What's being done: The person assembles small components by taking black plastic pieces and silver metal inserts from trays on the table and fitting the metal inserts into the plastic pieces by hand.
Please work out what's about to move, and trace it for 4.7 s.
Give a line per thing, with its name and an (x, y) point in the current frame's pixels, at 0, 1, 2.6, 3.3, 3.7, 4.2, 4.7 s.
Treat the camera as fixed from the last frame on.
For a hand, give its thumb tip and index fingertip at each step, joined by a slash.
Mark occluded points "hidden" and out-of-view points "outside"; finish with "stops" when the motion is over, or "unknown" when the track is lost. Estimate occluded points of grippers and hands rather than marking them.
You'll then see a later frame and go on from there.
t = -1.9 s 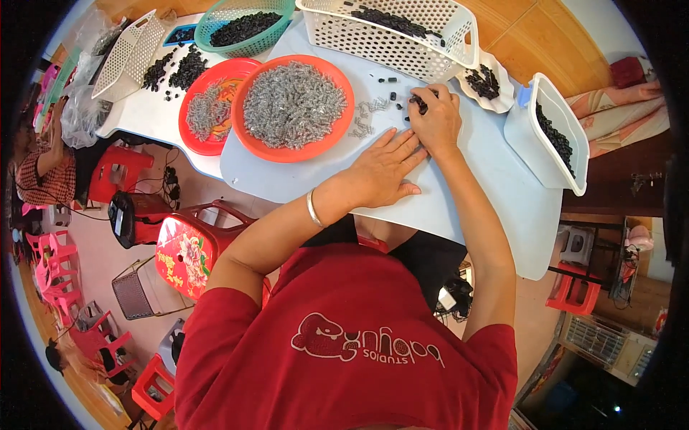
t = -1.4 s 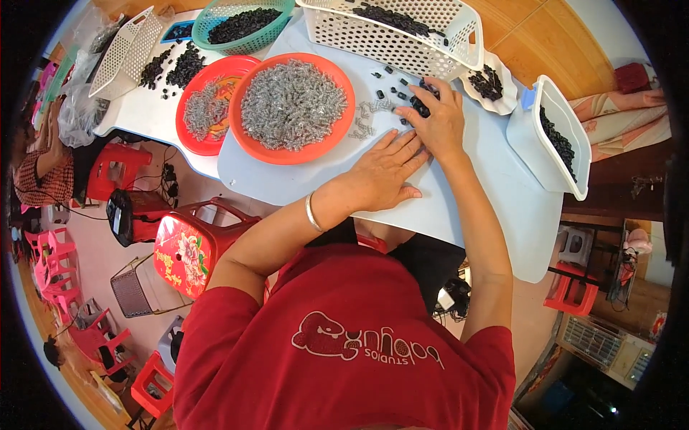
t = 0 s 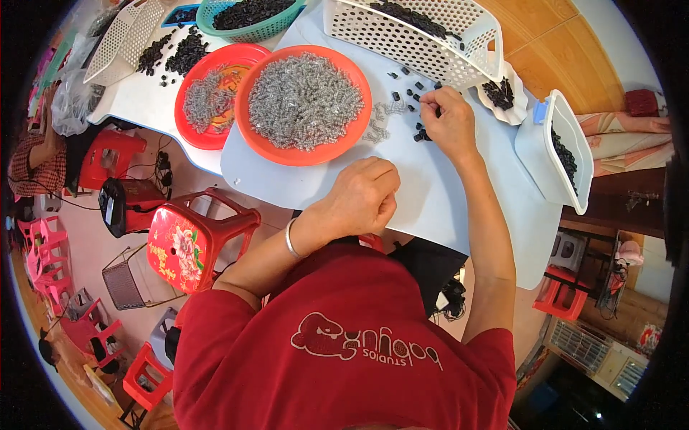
small black plastic housing: hidden hidden hidden (418, 100) (407, 138) (411, 145) (399, 156)
small silver metal spring: hidden (406, 108) (497, 104) (464, 118) (440, 134) (418, 149) (404, 158)
right hand: (429, 106)/(426, 103) (414, 114)/(413, 109) (500, 110)/(500, 102) (470, 120)/(468, 108) (446, 135)/(446, 123) (421, 153)/(423, 148) (409, 160)/(416, 156)

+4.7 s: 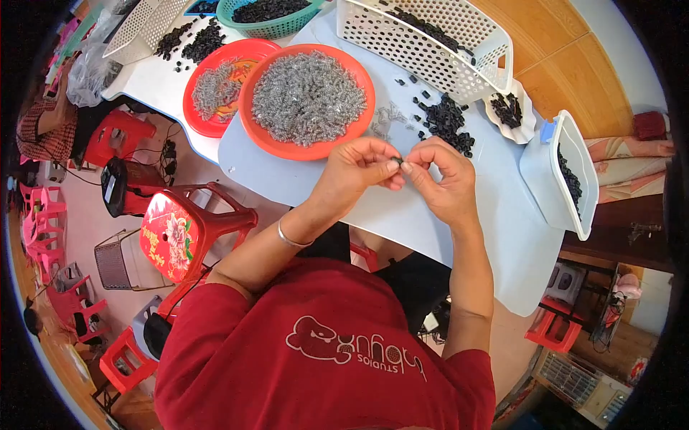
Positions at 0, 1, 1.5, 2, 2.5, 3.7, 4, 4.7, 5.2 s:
small black plastic housing: (396, 161) (401, 167) (399, 168) (399, 167) (398, 164) (401, 176) (400, 174) (407, 182) hidden
small black plastic cap: hidden hidden hidden (412, 116) (410, 163) (407, 177) (405, 176) (411, 184) hidden
left hand: (395, 164)/(398, 159) (395, 165)/(401, 163) (393, 165)/(398, 165) (393, 164)/(400, 164) (393, 161)/(400, 160) (401, 179)/(404, 177) (401, 176)/(404, 176) (402, 180)/(406, 180) (426, 29)/(422, 22)
right hand: (406, 166)/(414, 163) (427, 121)/(429, 114) (433, 116)/(431, 111) (422, 118)/(419, 110) (416, 163)/(413, 158) (413, 181)/(413, 180) (412, 178)/(416, 177) (411, 186)/(415, 180) (461, 147)/(459, 146)

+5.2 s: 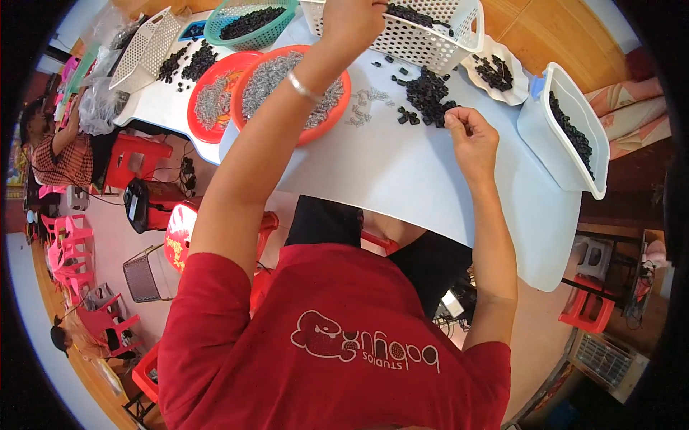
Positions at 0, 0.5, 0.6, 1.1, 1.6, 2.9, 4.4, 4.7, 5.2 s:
white perforated rectangular basket: (396, 28) (396, 28) (403, 32) (398, 23) (393, 12) (392, 34) stops
left hand: (389, 9)/(385, 4) (388, 19)/(390, 5) (393, 41)/(399, 17) (389, 45)/(396, 29) (385, 56)/(389, 51) (400, 150)/(397, 145) (380, 143)/(383, 139) (381, 144)/(385, 141) (381, 135)/(387, 137)
right hand: (450, 117)/(449, 116) (445, 119)/(444, 118) (446, 120)/(445, 119) (446, 121)/(446, 120) (445, 123)/(445, 123) (448, 119)/(448, 118) (392, 139)/(396, 136) (393, 146)/(397, 140) (392, 137)/(397, 135)

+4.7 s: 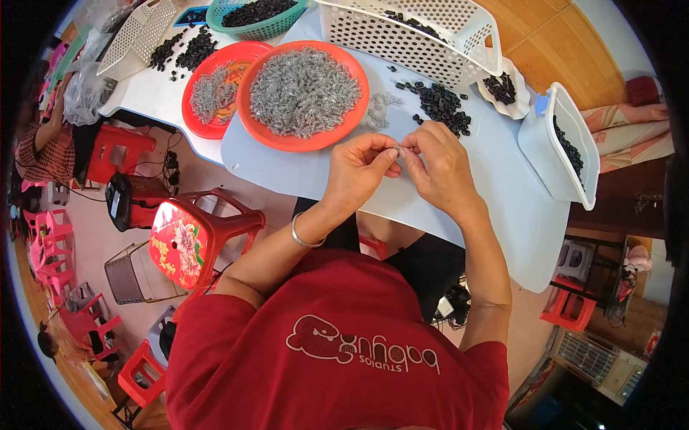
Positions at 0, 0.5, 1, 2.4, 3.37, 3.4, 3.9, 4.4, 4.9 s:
small silver metal spring: (398, 150) (399, 143) (399, 146) (418, 139) (408, 151) (409, 150) (410, 150) hidden hidden
small black plastic housing: hidden hidden hidden hidden (403, 150) (404, 150) (405, 151) (411, 187) (410, 187)
left hand: (395, 151)/(399, 147) (395, 142)/(401, 143) (399, 146)/(400, 145) (394, 141)/(391, 134) (395, 147)/(403, 143) (395, 146)/(403, 142) (397, 150)/(405, 143) (408, 186)/(415, 182) (406, 189)/(411, 185)
right hand: (408, 154)/(414, 149) (406, 144)/(412, 142) (413, 145)/(402, 138) (425, 135)/(422, 141) (414, 151)/(415, 150) (414, 151)/(415, 150) (412, 150)/(415, 148) (416, 186)/(423, 183) (441, 127)/(441, 123)

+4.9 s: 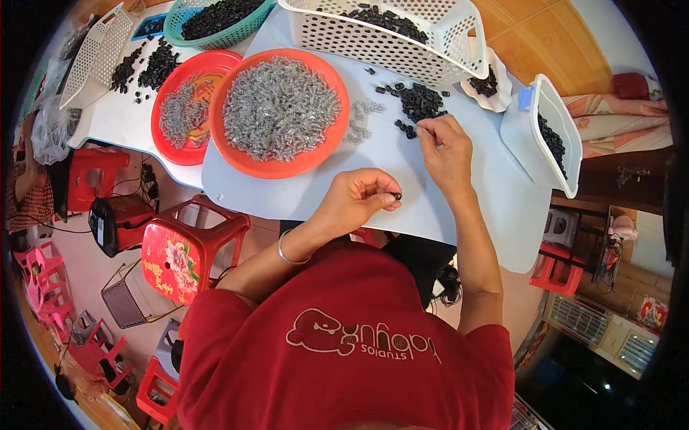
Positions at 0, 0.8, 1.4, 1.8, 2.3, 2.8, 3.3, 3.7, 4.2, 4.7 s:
small black plastic housing: (396, 196) (387, 178) (387, 174) (389, 176) (389, 177) (390, 178) (391, 178) (391, 186) (394, 193) (394, 198)
small black plastic cap: hidden hidden (399, 165) (395, 175) (395, 174) (395, 177) (395, 178) (394, 185) (398, 192) (397, 197)
left hand: (392, 198)/(397, 193) (385, 182)/(390, 175) (385, 177)/(391, 170) (385, 179)/(389, 173) (386, 180)/(391, 173) (387, 180)/(391, 173) (385, 181)/(392, 176) (388, 185)/(391, 183) (390, 195)/(392, 194) (390, 199)/(393, 197)
right hand: (423, 130)/(422, 126) (402, 121)/(405, 120) (403, 167)/(398, 160) (402, 178)/(397, 172) (405, 175)/(400, 170) (401, 176)/(399, 171) (401, 177)/(400, 172) (403, 185)/(401, 182) (400, 193)/(403, 185) (398, 200)/(402, 193)

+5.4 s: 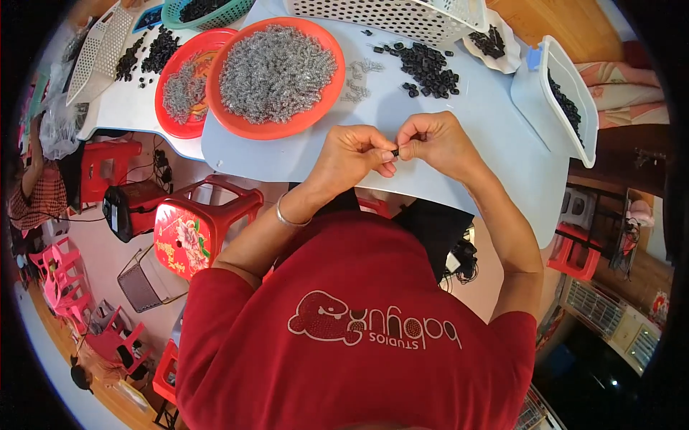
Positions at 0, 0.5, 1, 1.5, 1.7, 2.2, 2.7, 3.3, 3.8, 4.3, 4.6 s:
small black plastic housing: (394, 153) (392, 152) (391, 141) (396, 145) (397, 151) (394, 143) (386, 132) (388, 134) (390, 139) (391, 146) (393, 150)
small black plastic cap: (397, 152) (395, 152) (395, 138) (400, 144) (400, 150) (397, 142) (393, 125) (398, 132) (394, 137) (393, 146) (395, 149)
left hand: (391, 154)/(393, 153) (391, 153)/(392, 152) (384, 142)/(390, 138) (392, 145)/(396, 143) (393, 152)/(395, 151) (390, 146)/(392, 146) (381, 134)/(390, 128) (383, 137)/(385, 130) (386, 140)/(387, 136) (389, 148)/(388, 149) (391, 149)/(390, 149)
right hand: (401, 152)/(404, 149) (400, 150)/(401, 149) (395, 141)/(395, 131) (405, 150)/(413, 148) (406, 156)/(414, 154) (399, 147)/(407, 153) (399, 127)/(393, 122) (403, 132)/(399, 125) (402, 139)/(401, 135) (406, 145)/(401, 141) (404, 152)/(403, 145)

